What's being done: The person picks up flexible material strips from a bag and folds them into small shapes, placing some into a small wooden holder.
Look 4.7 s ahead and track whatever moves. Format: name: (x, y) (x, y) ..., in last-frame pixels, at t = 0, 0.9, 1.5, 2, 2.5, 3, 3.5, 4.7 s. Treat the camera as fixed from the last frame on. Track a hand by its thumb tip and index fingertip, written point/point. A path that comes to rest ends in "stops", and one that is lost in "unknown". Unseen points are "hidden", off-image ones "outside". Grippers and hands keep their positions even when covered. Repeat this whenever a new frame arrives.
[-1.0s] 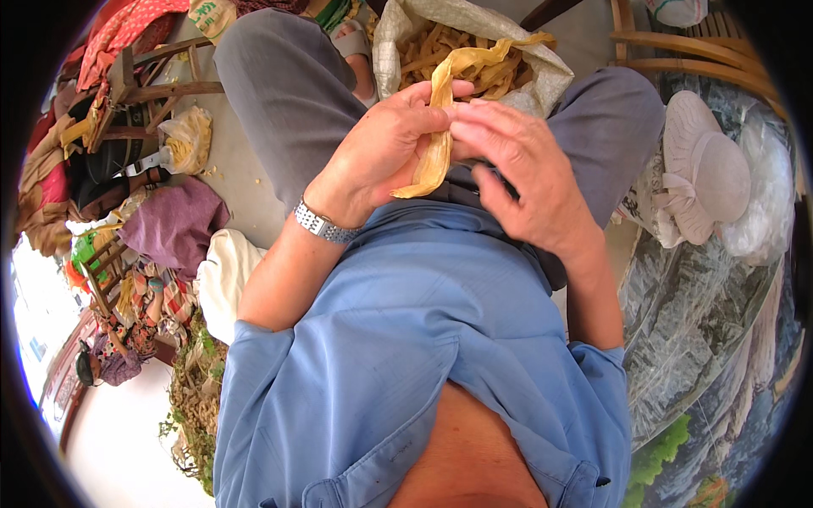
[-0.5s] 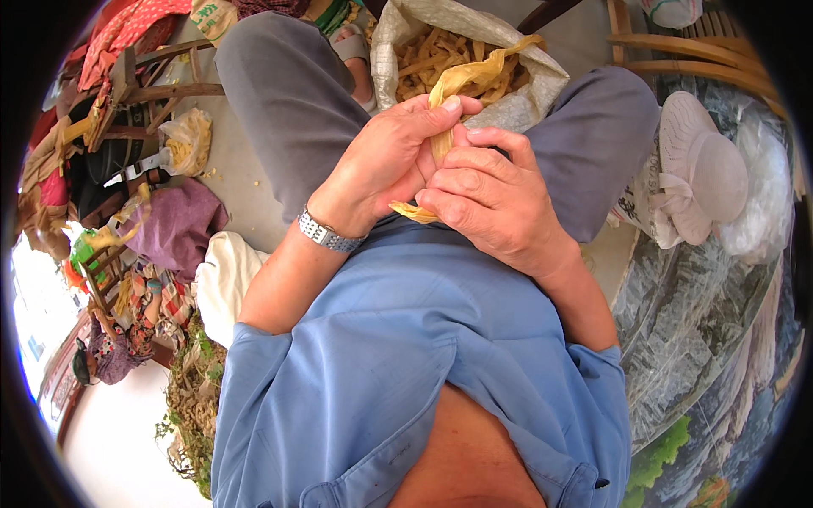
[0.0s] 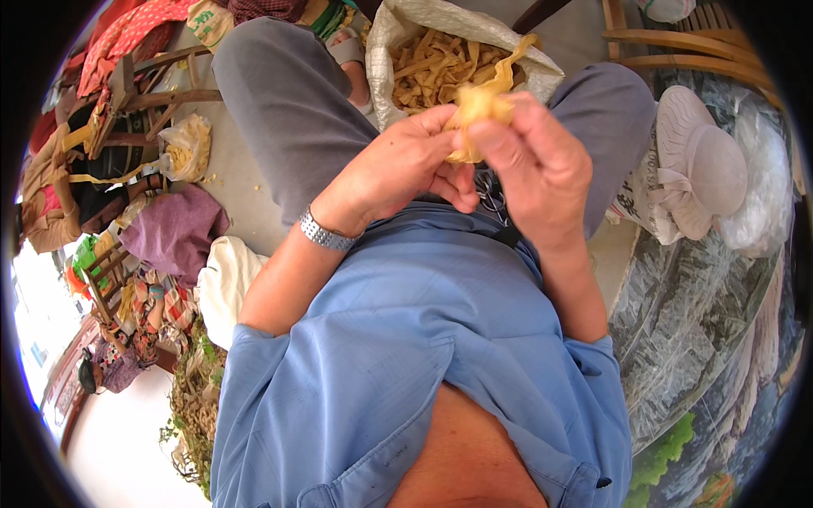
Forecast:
long yellow tofu skin strip: (485, 102) (471, 138) (467, 120) (453, 121) (451, 124) (454, 131) (457, 132) outside
left hand: (467, 137)/(485, 148) (449, 136)/(461, 116) (451, 127)/(438, 128) (429, 100)/(435, 115) (430, 105)/(420, 146) (403, 99)/(391, 139) (435, 150)/(456, 120) outside
right hand: (452, 151)/(457, 127) (454, 145)/(458, 136) (485, 116)/(466, 126) (459, 131)/(458, 132) (466, 142)/(471, 148) (483, 145)/(487, 149) (460, 146)/(475, 141) outside

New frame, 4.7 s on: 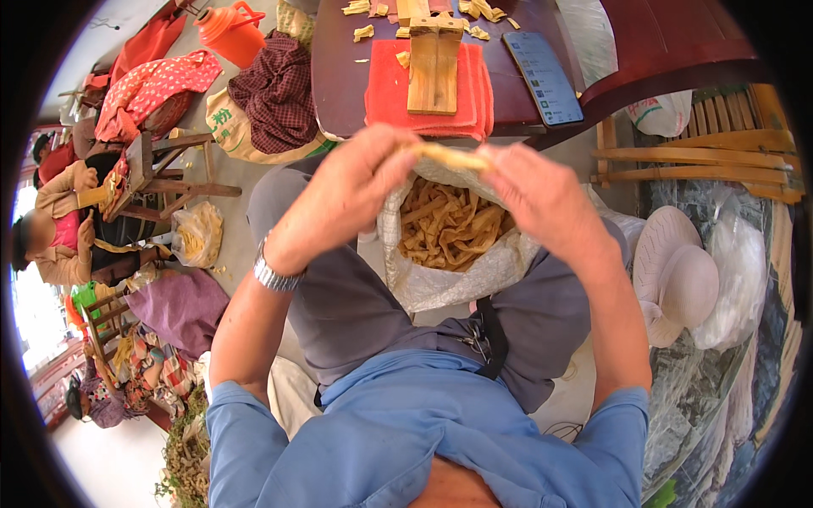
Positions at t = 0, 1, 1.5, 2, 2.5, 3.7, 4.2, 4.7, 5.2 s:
long yellow tofu skin strip: (457, 157) (469, 172) (467, 250) (471, 272) (462, 293) (487, 71) (489, 63) (474, 68) (529, 35)
short yellow tofu skin piece: hidden (437, 227) (440, 223) (419, 250) (426, 283) (435, 69) (436, 69) (437, 81) (478, 33)
left hand: (413, 159)/(416, 144) (447, 218)/(460, 214) (427, 209)/(450, 207) (449, 255)/(449, 253) (426, 265)/(425, 270) (407, 66)/(418, 67) (423, 67)/(424, 69) (426, 80)/(423, 83) (432, 107)/(437, 118)
right hand: (487, 180)/(486, 152) (467, 196)/(459, 192) (439, 263)/(447, 244) (439, 279)/(441, 279) (435, 303)/(442, 293) (449, 72)/(451, 70) (450, 66)/(452, 66) (445, 78)/(449, 77) (492, 26)/(500, 39)

